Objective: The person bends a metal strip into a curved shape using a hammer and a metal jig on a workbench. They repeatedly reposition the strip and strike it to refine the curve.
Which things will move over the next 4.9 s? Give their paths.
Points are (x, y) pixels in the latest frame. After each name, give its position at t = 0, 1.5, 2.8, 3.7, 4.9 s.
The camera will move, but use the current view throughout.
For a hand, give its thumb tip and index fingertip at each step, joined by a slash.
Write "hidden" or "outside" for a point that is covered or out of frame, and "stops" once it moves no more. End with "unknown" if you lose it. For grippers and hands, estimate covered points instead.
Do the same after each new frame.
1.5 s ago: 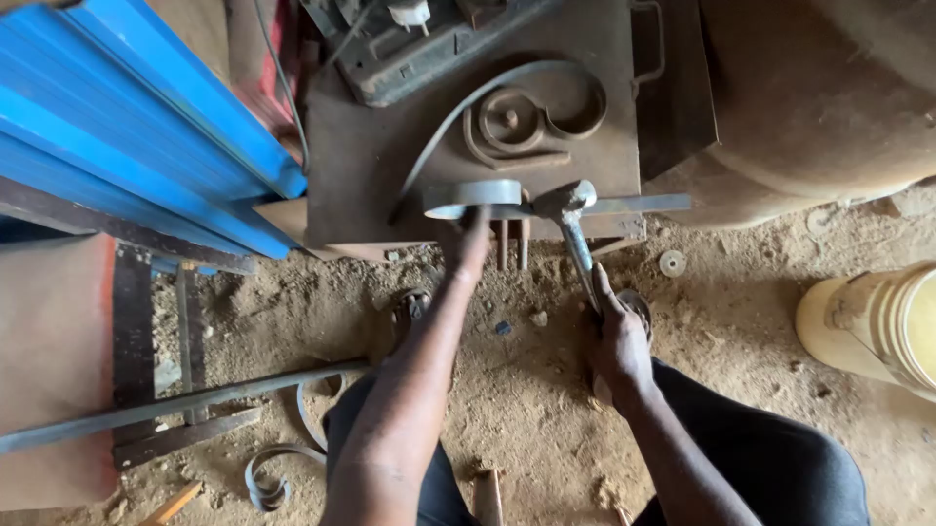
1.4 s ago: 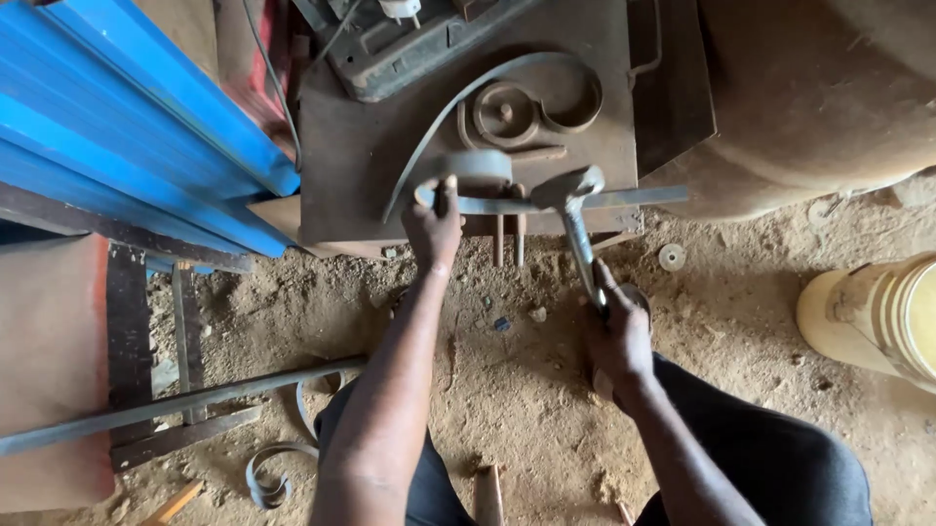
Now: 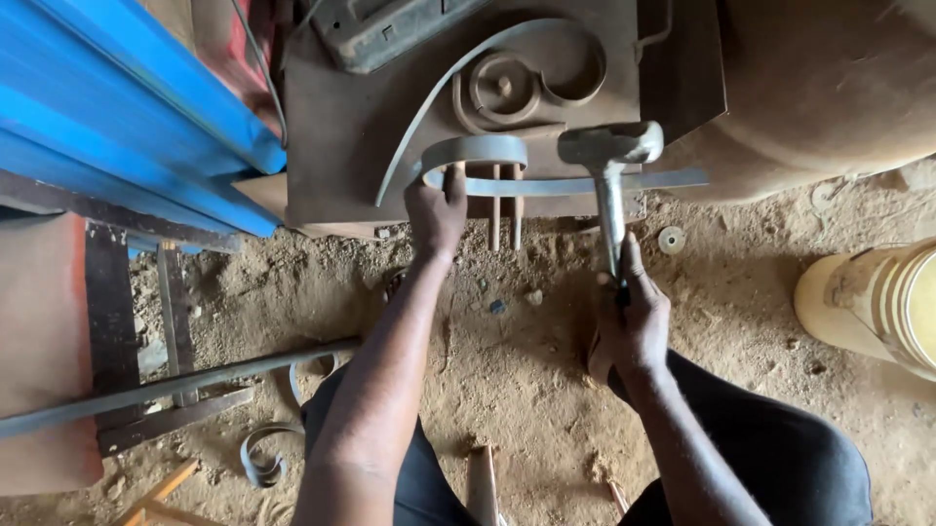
steel hammer with metal handle: (610, 197) (619, 203) (591, 227) stops
curled flat metal strip: (497, 187) (396, 188) (356, 122) (528, 16) (456, 68)
left hand: (456, 171)/(452, 171) (339, 174)/(331, 173) (356, 110)/(355, 115) (405, 183)/(403, 187) (396, 211)/(391, 210)
right hand: (605, 282)/(625, 242) (618, 282)/(641, 238) (565, 241)/(545, 228) (616, 104)/(626, 102) (594, 97)/(599, 87)

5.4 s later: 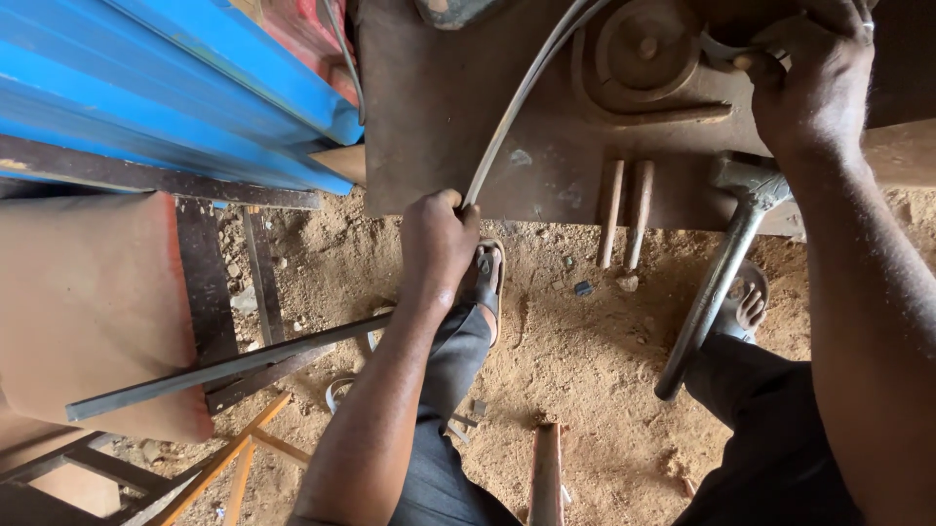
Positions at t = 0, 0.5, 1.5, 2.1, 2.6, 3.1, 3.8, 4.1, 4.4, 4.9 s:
steel hammer with metal handle: (728, 256) (728, 256) (728, 256) (709, 267) (800, 288) (703, 257) (725, 240) (752, 232) (706, 226) (716, 243)
curled flat metal strip: (563, 29) (573, 23) (454, 88) (422, 194) (535, 193) (548, 197) (484, 190) (471, 197) (453, 200) (342, 245)
left hand: (475, 208)/(469, 213) (472, 203)/(467, 210) (425, 169)/(443, 171) (406, 168)/(421, 169) (518, 178)/(516, 169) (527, 184)/(521, 175) (479, 185)/(477, 180) (462, 184)/(462, 186) (437, 185)/(433, 179) (338, 202)/(331, 183)
right hand: (759, 73)/(761, 60) (747, 76)/(763, 65) (759, 191)/(785, 179) (684, 314)/(682, 306) (728, 386)/(796, 359) (683, 350)/(725, 312) (689, 346)/(738, 307) (697, 343)/(734, 311) (691, 327)/(734, 277) (717, 303)/(761, 272)

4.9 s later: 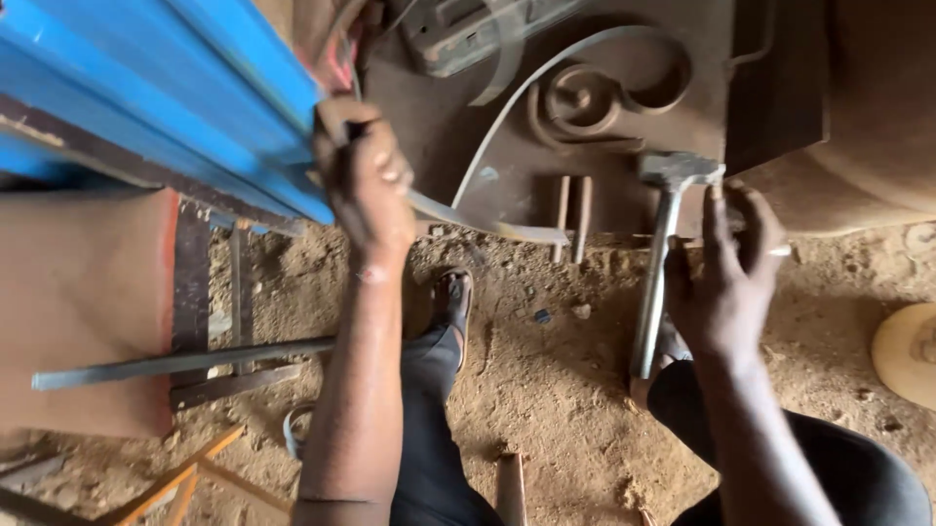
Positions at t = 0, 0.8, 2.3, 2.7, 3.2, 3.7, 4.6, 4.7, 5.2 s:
curled flat metal strip: (373, 168) (574, 24) (552, 33) (553, 32) (556, 29) (562, 26) (564, 22) (576, 13) (606, 145)
left hand: (375, 128)/(370, 112) (486, 189)/(479, 171) (458, 198)/(456, 190) (462, 199)/(458, 192) (462, 197)/(456, 192) (460, 196)/(456, 196) (462, 187)/(455, 183) (456, 175)/(451, 171) (467, 144)/(472, 138)
right hand: (673, 246)/(703, 197) (652, 138)/(652, 142) (664, 90)/(665, 86) (659, 91)/(664, 83) (667, 91)/(664, 84) (660, 93)/(662, 86) (670, 77)/(669, 81) (682, 64)/(681, 69) (735, 123)/(743, 120)

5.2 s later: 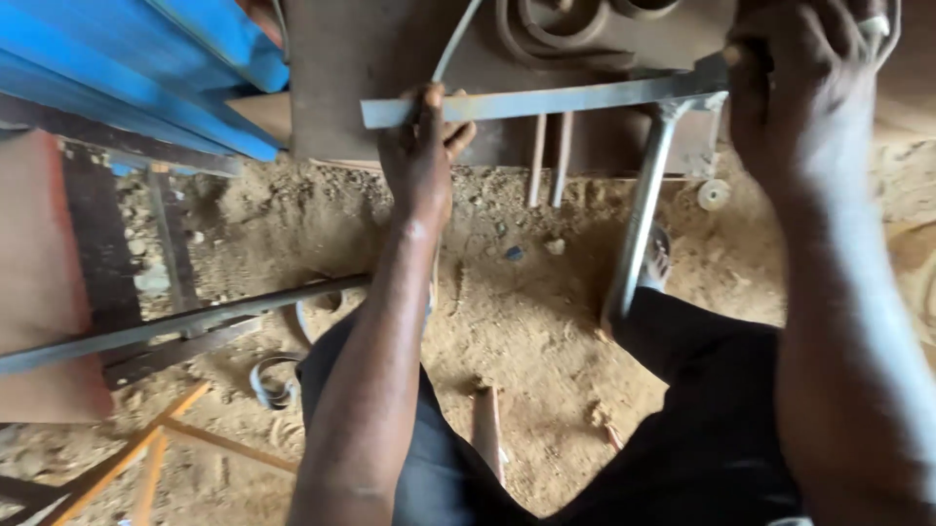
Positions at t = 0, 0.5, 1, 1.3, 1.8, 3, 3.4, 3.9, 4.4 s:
steel hammer with metal handle: (648, 183) (683, 198) (830, 287) (618, 205) (633, 201) (623, 199) (634, 193) stops
curled flat metal strip: (600, 96) (596, 130) (594, 159) (567, 152) (596, 155) (600, 49) (601, 24) outside outside
left hand: (430, 96)/(438, 85) (410, 108)/(414, 106) (436, 112)/(436, 104) (440, 116)/(442, 108) (460, 130)/(457, 118) (412, 97)/(426, 99) (396, 96)/(404, 78) (357, 81)/(373, 55) (441, 118)/(442, 127)
right hand: (759, 69)/(771, 66) (651, 255)/(656, 254) (695, 346)/(752, 335) (619, 290)/(656, 246) (622, 277)/(645, 237) (601, 255)/(630, 216) (700, 177)/(741, 138) (724, 72)/outside (713, 16)/outside

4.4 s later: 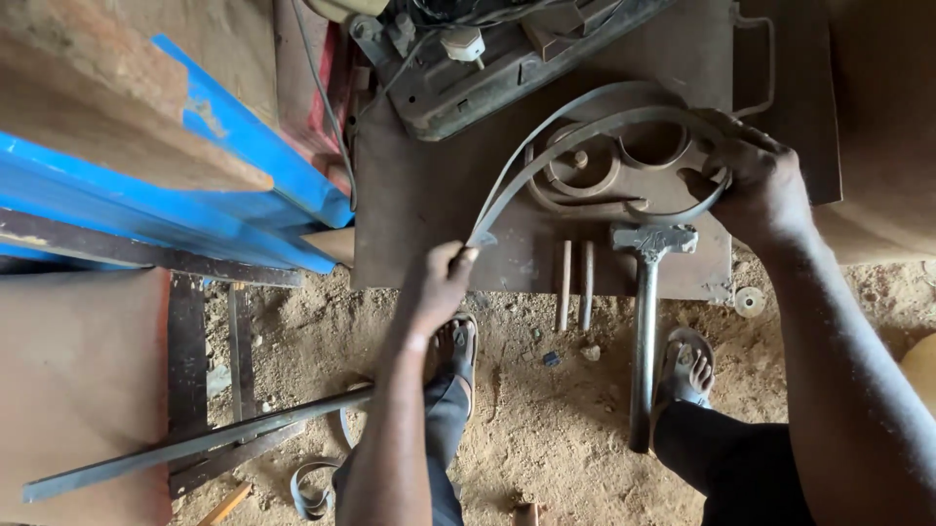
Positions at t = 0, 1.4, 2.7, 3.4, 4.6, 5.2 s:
curled flat metal strip: (614, 120) (600, 81) (597, 82) (518, 136) (524, 123) (536, 111)
left hand: (471, 250)/(472, 255) (477, 212)/(473, 208) (484, 210)/(475, 209) (478, 223)/(469, 215) stops
right hand: (691, 174)/(709, 163) (669, 174)/(684, 149) (671, 174)/(684, 151) (683, 163)/(702, 145) stops

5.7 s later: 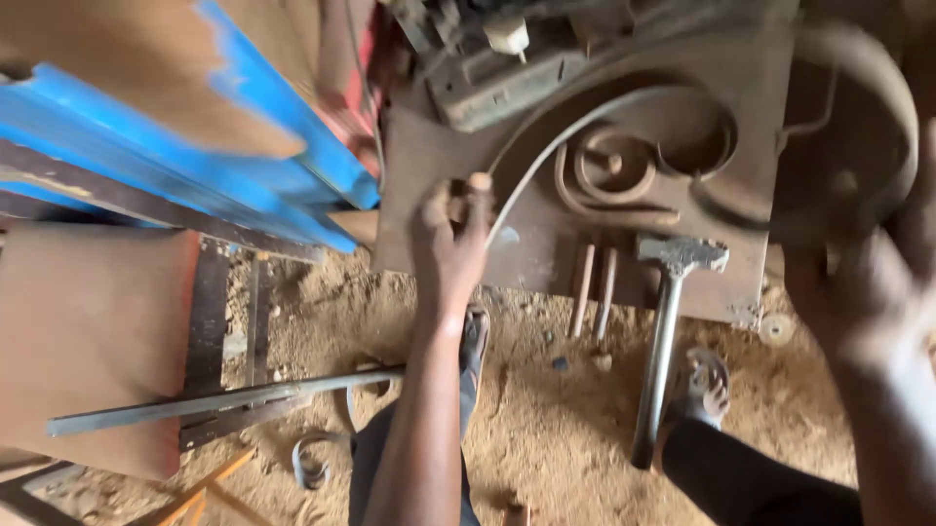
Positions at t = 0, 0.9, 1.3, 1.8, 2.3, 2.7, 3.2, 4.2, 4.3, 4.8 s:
steel hammer with metal handle: (664, 329) (685, 342) (786, 400) (764, 404) (739, 339) (715, 338) (695, 323) (714, 298) (715, 291) (677, 297)
curled flat metal strip: (643, 51) (560, 354) (640, 337) (641, 298) (640, 297) (605, 334) (587, 347) (564, 416) (564, 422) (568, 433)
left hand: (483, 179)/(490, 184) (538, 376)/(536, 387) (631, 346)/(631, 348) (633, 305)/(623, 308) (630, 307)/(613, 310) (596, 343)/(587, 346) (575, 359)/(575, 370) (550, 433)/(550, 453) (547, 447)/(554, 463) (566, 465)/(580, 449)
right hand: (738, 242)/(757, 228) (663, 404)/(665, 413) (721, 475)/(730, 487) (711, 482)/(767, 471) (710, 440)/(752, 410) (699, 429)/(732, 396) (693, 412)/(720, 374) (680, 351)/(687, 334) (674, 350)/(689, 324) (650, 357)/(677, 322)

